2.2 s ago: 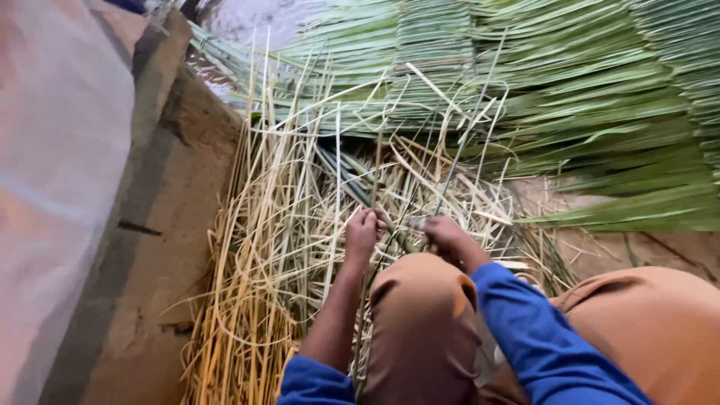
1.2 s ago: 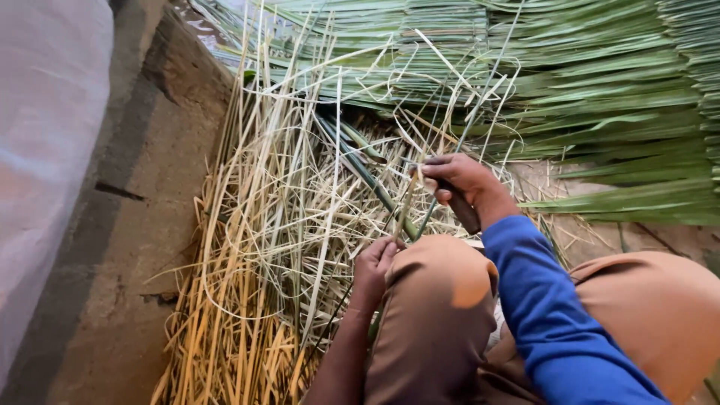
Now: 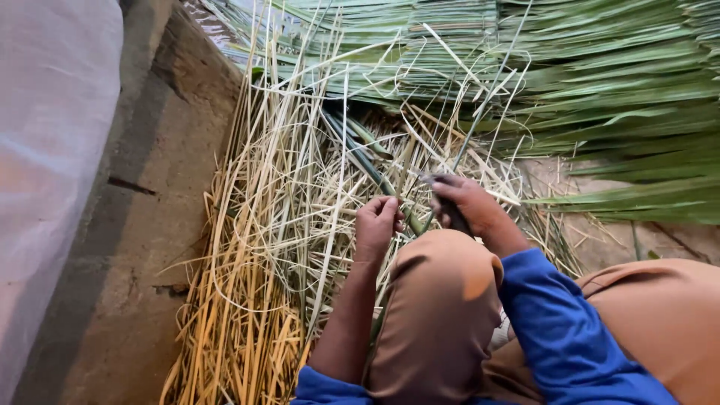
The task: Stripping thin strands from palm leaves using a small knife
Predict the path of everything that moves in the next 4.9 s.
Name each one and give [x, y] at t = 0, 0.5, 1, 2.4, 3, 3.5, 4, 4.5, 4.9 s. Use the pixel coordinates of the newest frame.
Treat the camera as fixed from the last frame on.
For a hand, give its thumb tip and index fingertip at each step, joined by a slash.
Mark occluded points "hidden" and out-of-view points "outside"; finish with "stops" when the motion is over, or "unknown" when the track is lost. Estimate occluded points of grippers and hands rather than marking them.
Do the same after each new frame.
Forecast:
small knife with dark handle: [439, 189] [416, 207] [418, 209] [425, 190] [417, 206] [416, 205] [422, 204] [440, 189] [436, 196]
thin palm strip: [399, 202] [399, 208] [392, 229] [367, 248] [401, 206] [397, 221] [390, 256] [382, 269] [378, 228]
left hand: [393, 200]/[400, 202] [404, 210]/[407, 211] [400, 235]/[402, 232] [366, 260]/[369, 256] [405, 208]/[407, 208] [401, 226]/[403, 225] [392, 260]/[394, 259] [380, 278]/[384, 277] [371, 227]/[377, 230]
right hand: [435, 186]/[432, 179] [411, 204]/[408, 196] [415, 207]/[411, 202] [426, 191]/[422, 186] [416, 204]/[409, 194] [418, 206]/[413, 199] [420, 204]/[416, 196] [436, 191]/[431, 188] [432, 191]/[429, 185]

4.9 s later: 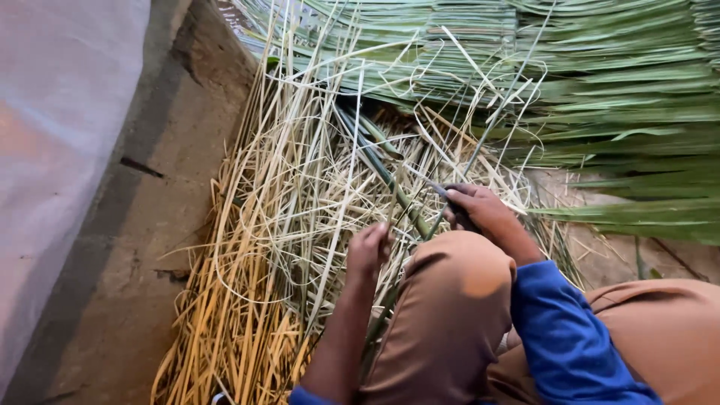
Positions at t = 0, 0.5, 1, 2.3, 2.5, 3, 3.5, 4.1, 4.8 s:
small knife with dark handle: [449, 199] [438, 204] [435, 208] [438, 207] [439, 206] [439, 205] [438, 210] [438, 206] [436, 201]
thin palm strip: [388, 227] [421, 209] [417, 214] [409, 206] [418, 207] [420, 209] [417, 211] [408, 235] [408, 200]
left hand: [380, 226]/[386, 229] [418, 206]/[418, 198] [418, 217]/[417, 207] [403, 209]/[404, 201] [415, 206]/[416, 197] [418, 216]/[420, 205] [414, 214]/[416, 203] [406, 248]/[406, 229] [405, 214]/[406, 195]
right hand: [446, 194]/[443, 188] [437, 199]/[428, 188] [436, 204]/[428, 195] [439, 203]/[430, 196] [440, 204]/[426, 192] [441, 204]/[428, 191] [441, 207]/[429, 191] [444, 206]/[432, 188] [440, 201]/[426, 185]

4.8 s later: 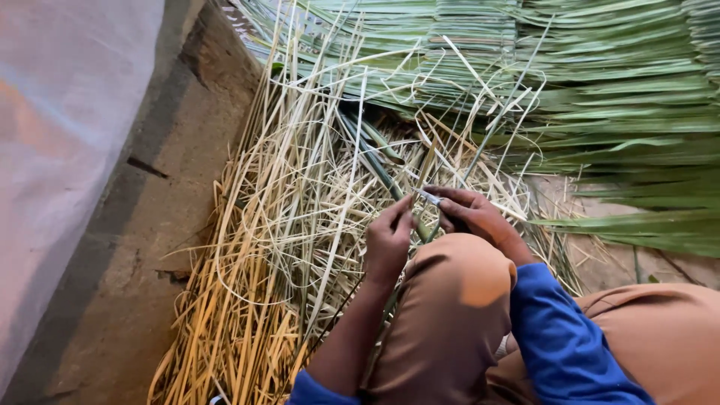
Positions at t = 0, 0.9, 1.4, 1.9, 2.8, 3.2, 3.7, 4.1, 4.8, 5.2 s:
small knife with dark handle: [441, 204] [447, 190] [506, 156] [437, 204] [496, 164] [448, 188] [451, 181] [494, 165] [467, 180] [446, 199]
thin palm strip: [413, 202] [425, 214] [414, 214] [420, 208] [424, 226] [424, 201] [427, 210] [427, 225] [435, 203] [435, 206]
left hand: [410, 216]/[411, 198] [422, 221]/[424, 208] [410, 225]/[412, 210] [415, 208]/[420, 203] [419, 235]/[424, 221] [419, 208]/[422, 193] [423, 219]/[426, 203] [423, 235]/[426, 219] [426, 209]/[430, 197] [428, 203]/[432, 196]
right hand: [445, 204]/[431, 188] [448, 190]/[441, 184] [494, 135]/[488, 124] [439, 200]/[426, 189] [488, 145]/[477, 136] [452, 186]/[439, 173] [456, 181]/[446, 172] [492, 137]/[478, 129] [472, 174]/[461, 157] [449, 195]/[437, 186]

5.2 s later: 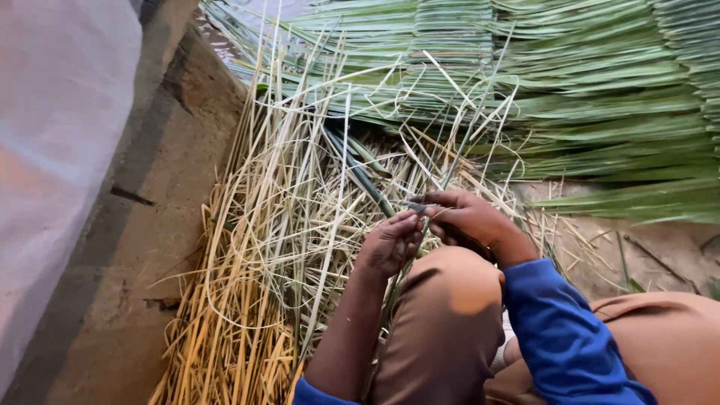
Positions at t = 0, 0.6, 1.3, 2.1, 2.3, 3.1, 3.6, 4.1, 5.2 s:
small knife with dark handle: [430, 214] [437, 205] [507, 159] [432, 217] [435, 208] [462, 196] [429, 208] [442, 201] [438, 198]
thin palm strip: [420, 220] [418, 222] [404, 248] [416, 214] [418, 217] [404, 223] [408, 219] [408, 232] [407, 221]
left hand: [413, 217]/[416, 211] [414, 227]/[414, 218] [404, 248]/[405, 240] [411, 218]/[413, 212] [416, 222]/[419, 216] [400, 230]/[403, 225] [410, 224]/[411, 218] [408, 240]/[408, 231] [407, 226]/[407, 219]
right hand: [432, 210]/[420, 202] [436, 203]/[428, 198] [496, 137]/[491, 133] [427, 210]/[416, 199] [431, 201]/[423, 194] [450, 185]/[442, 176] [425, 207]/[420, 202] [435, 194]/[430, 190] [431, 194]/[425, 189]

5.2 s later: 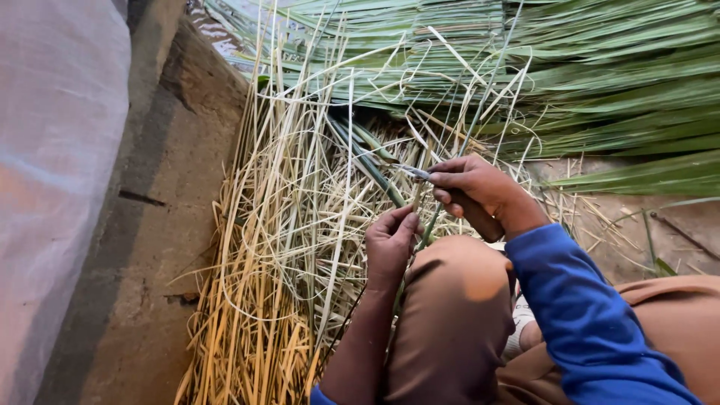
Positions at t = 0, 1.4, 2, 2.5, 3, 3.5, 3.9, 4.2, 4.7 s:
small knife with dark handle: [443, 185] [449, 179] [441, 202] [440, 195] [499, 164] [469, 189] [433, 215] [450, 208] [491, 178]
thin palm strip: [413, 209] [415, 219] [416, 202] [419, 209] [417, 233] [407, 212] [399, 198] [394, 204] [397, 205]
left hand: [413, 214]/[413, 207] [415, 216]/[422, 218] [412, 202]/[415, 197] [418, 216]/[418, 206] [417, 238]/[416, 229] [405, 215]/[408, 207] [404, 168]/[407, 164] [398, 160]/[404, 153] [408, 151]/[409, 144]
right hand: [436, 180]/[430, 175] [447, 173]/[437, 168] [432, 194]/[422, 186] [435, 190]/[428, 188] [480, 138]/[477, 137] [463, 177]/[458, 171] [438, 215]/[434, 214] [447, 212]/[445, 213] [488, 166]/[482, 191]

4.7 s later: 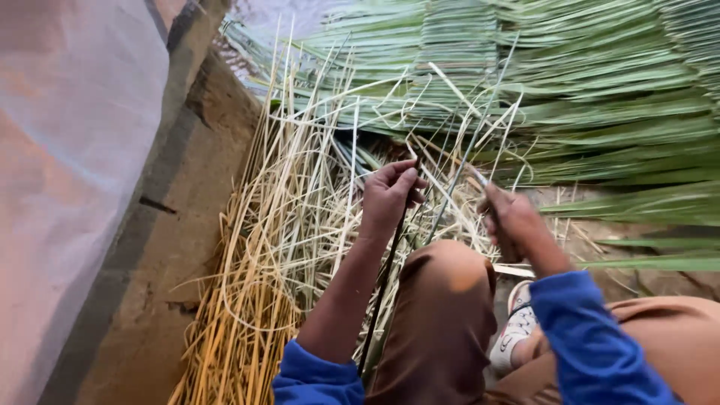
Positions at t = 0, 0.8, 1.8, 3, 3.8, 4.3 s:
small knife with dark handle: [491, 198] [516, 185] [505, 201] [536, 145] [504, 194] [501, 207]
thin palm strip: [401, 219] [482, 199] [491, 210] [518, 207] [473, 204] [482, 220]
left hand: [412, 169]/[414, 163] [488, 196]/[491, 191] [499, 195]/[508, 201] [513, 211]/[517, 217] [476, 204]/[475, 198] [488, 218]/[488, 207]
right hand: [487, 186]/[482, 210] [510, 197]/[531, 190] [488, 211]/[500, 202] [507, 169]/[534, 173] [506, 193]/[520, 210] [500, 217]/[516, 212]

